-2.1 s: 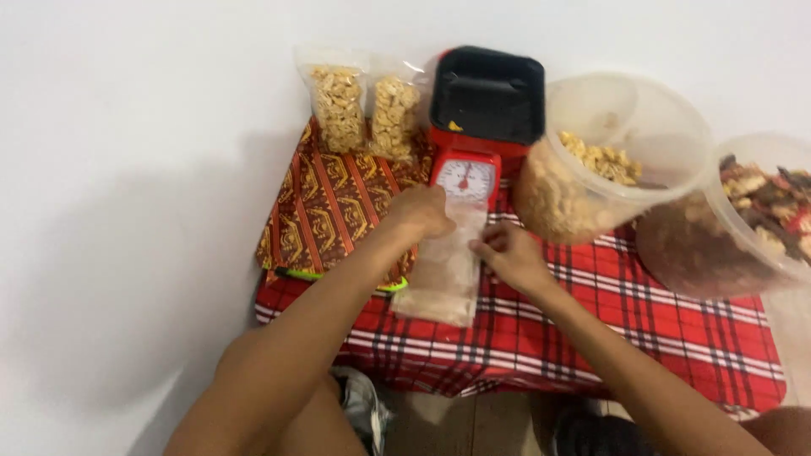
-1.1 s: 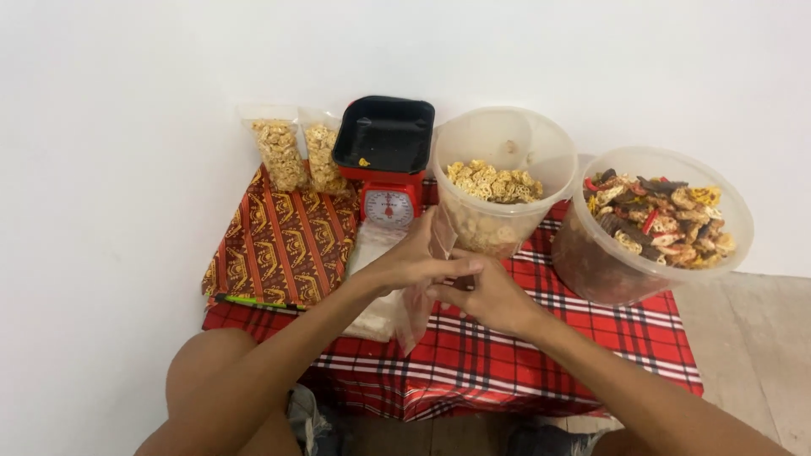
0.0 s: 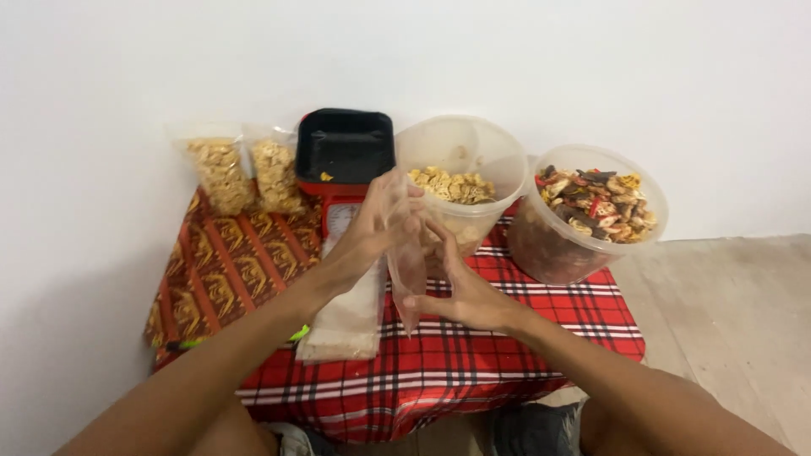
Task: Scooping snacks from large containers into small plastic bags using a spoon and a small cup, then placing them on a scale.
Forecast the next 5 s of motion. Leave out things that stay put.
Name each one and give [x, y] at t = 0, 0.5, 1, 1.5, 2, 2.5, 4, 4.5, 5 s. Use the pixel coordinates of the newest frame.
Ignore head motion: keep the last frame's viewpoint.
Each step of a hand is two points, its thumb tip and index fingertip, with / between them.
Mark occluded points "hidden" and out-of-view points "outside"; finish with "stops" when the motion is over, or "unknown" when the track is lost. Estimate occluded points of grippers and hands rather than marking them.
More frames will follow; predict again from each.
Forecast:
small clear plastic bag: [405, 256] [394, 251] [384, 255] [386, 252] [392, 258] [392, 261] [395, 267] stops
metal spoon: hidden hidden [477, 202] [495, 186] [709, 129] [653, 200] [636, 178] [608, 174] [637, 179]
left hand: [422, 219]/[409, 173] [423, 233]/[408, 181] [419, 258]/[411, 191] [425, 258]/[415, 198] [440, 254]/[433, 203] [439, 265]/[432, 205] [438, 278]/[429, 220] [441, 279]/[435, 225] [441, 275]/[434, 227]
right hand: [400, 311]/[422, 211] [417, 299]/[414, 249] [487, 209]/[486, 202] [502, 171]/[500, 171] [764, 112]/[755, 98] [663, 178]/[655, 171] [658, 167]/[643, 171] [627, 163]/[616, 168] [659, 170]/[642, 176]

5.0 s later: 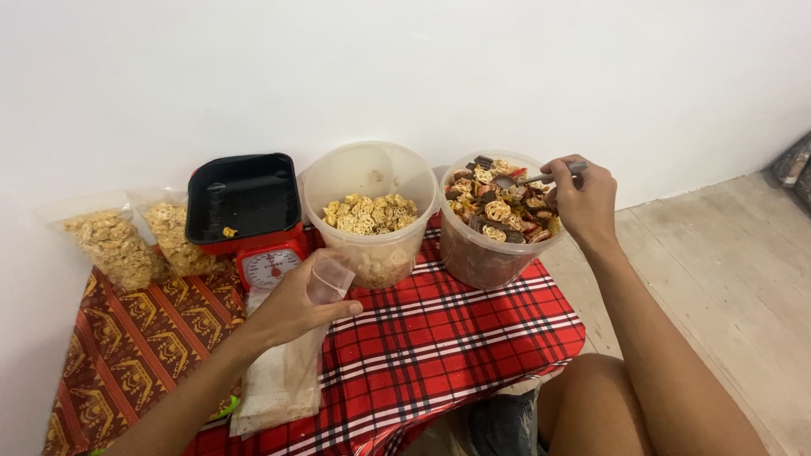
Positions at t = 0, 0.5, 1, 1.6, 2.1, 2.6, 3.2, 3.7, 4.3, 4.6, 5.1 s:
metal spoon: [537, 177] [551, 181] [556, 185] [517, 179] [394, 240] [535, 163] [545, 182] [537, 188] [438, 216] [376, 254] [528, 160]
left hand: [362, 313]/[351, 262] [367, 305]/[352, 260] [366, 308]/[351, 264] [369, 300]/[358, 260] [372, 317]/[364, 262] [359, 321]/[350, 261] [356, 313]/[346, 264] [364, 319]/[352, 265] [371, 325]/[357, 268] [372, 324]/[358, 262] [353, 293]/[343, 253]
right hand: [554, 166]/[541, 174] [569, 172]/[559, 175] [575, 177]/[563, 179] [539, 161]/[527, 163] [411, 226]/[393, 231] [563, 147]/[549, 156] [566, 167]/[554, 177] [558, 173]/[548, 178] [456, 190]/[447, 201] [390, 242]/[377, 245] [558, 142]/[541, 155]

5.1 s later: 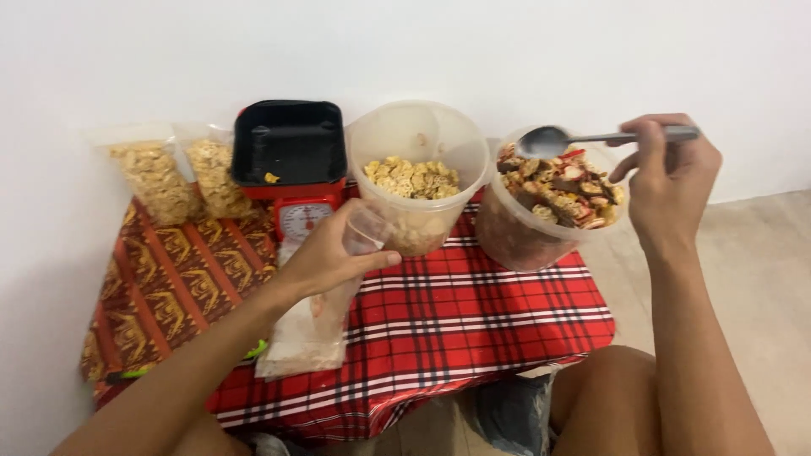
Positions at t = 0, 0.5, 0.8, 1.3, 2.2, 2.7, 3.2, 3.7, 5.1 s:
small clear plastic bag: [345, 269] [349, 269] [350, 271] [353, 276] [364, 282] [357, 274] [357, 276] [358, 281] [387, 284]
metal spoon: [604, 138] [628, 154] [609, 172] [605, 174] [528, 173] [538, 147] [627, 155] [605, 171] [444, 232]
left hand: [397, 256]/[388, 214] [402, 254]/[388, 219] [402, 258]/[390, 223] [405, 275]/[389, 229] [420, 282]/[402, 228] [413, 277]/[394, 221] [413, 267]/[397, 220] [416, 271]/[402, 223] [438, 292]/[416, 214]
right hand: [645, 122]/[621, 134] [663, 138]/[638, 150] [639, 156]/[621, 166] [639, 159]/[623, 165] [563, 150]/[549, 160] [572, 128]/[552, 137] [664, 141]/[639, 153] [631, 154]/[608, 168] [455, 221]/[439, 218]

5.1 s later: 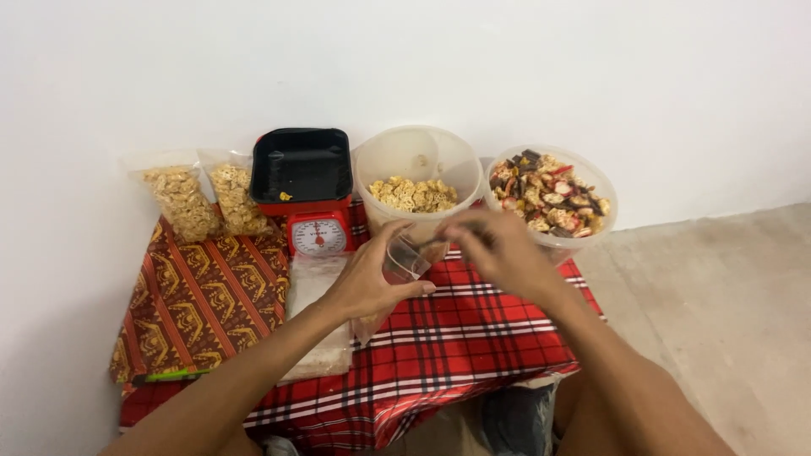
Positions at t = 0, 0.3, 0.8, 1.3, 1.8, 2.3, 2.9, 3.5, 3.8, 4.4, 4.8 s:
small clear plastic bag: [388, 289] [394, 290] [427, 312] [490, 285] [477, 273] [433, 274] [431, 280] [434, 282] [430, 282] [434, 278] [435, 277]
metal spoon: [437, 239] [442, 247] [478, 269] [542, 244] [525, 242] [547, 176] [558, 180] [587, 176] [590, 185] [553, 180] [480, 221]
left hand: [434, 295]/[414, 226] [445, 305]/[425, 223] [481, 340]/[457, 247] [556, 318]/[517, 208] [530, 293]/[511, 219] [483, 269]/[454, 211] [479, 280]/[460, 230] [480, 274]/[458, 228] [478, 271]/[453, 224] [481, 268]/[457, 217] [481, 269]/[466, 222]
right hand: [447, 229]/[433, 228] [451, 241]/[437, 240] [494, 255]/[461, 251] [546, 223]/[523, 220] [543, 235]/[534, 232] [613, 161]/[595, 169] [576, 165]/[567, 169] [614, 159]/[602, 164] [619, 172]/[605, 174] [585, 162]/[571, 163] [501, 209]/[486, 211]

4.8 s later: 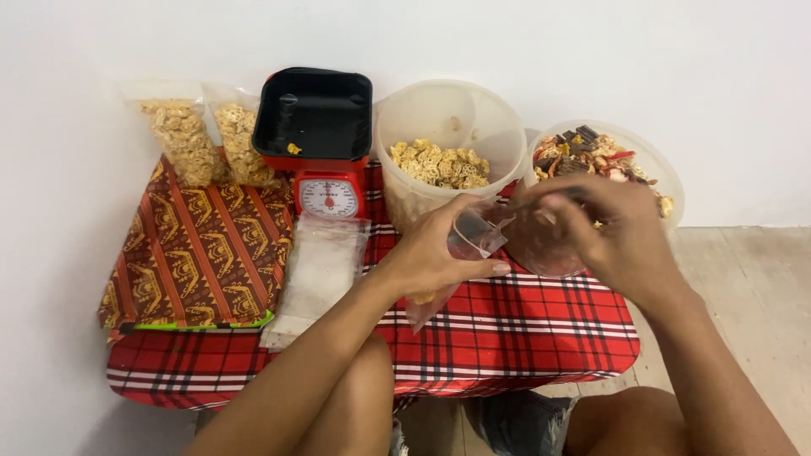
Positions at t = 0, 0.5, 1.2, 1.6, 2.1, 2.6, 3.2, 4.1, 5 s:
metal spoon: [517, 210] [653, 178] [646, 187] [647, 175] [570, 189] [658, 172] [635, 185] [593, 183] [638, 182]
left hand: [507, 270]/[497, 207] [501, 266]/[483, 217] [501, 268]/[482, 220] [500, 270]/[485, 223] [508, 276]/[490, 199] [504, 272]/[493, 210] [509, 274]/[495, 210] [508, 271]/[496, 204] [500, 262]/[488, 202]
right hand: [546, 200]/[526, 199] [695, 155]/[676, 162] [690, 173]/[672, 176] [695, 160]/[676, 163] [617, 161]/[593, 165] [713, 154]/[685, 160] [683, 160]/[660, 175] [641, 148]/[619, 164] [678, 155]/[657, 170]

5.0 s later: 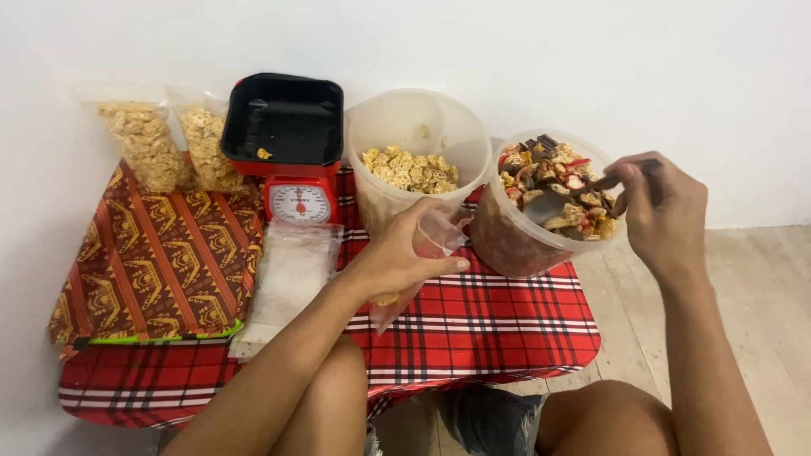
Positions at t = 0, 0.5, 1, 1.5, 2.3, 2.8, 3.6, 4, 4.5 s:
metal spoon: [592, 186] [595, 169] [599, 177] [604, 187] [598, 190] [587, 190] [582, 182] [608, 165] [672, 174]
right hand: [625, 161]/[608, 175] [635, 163]/[616, 165] [633, 160]/[612, 165] [649, 181]/[628, 182] [640, 171]/[617, 183] [628, 167]/[606, 182] [624, 165]/[605, 170] [663, 147]/[638, 153] [720, 162]/[695, 166]

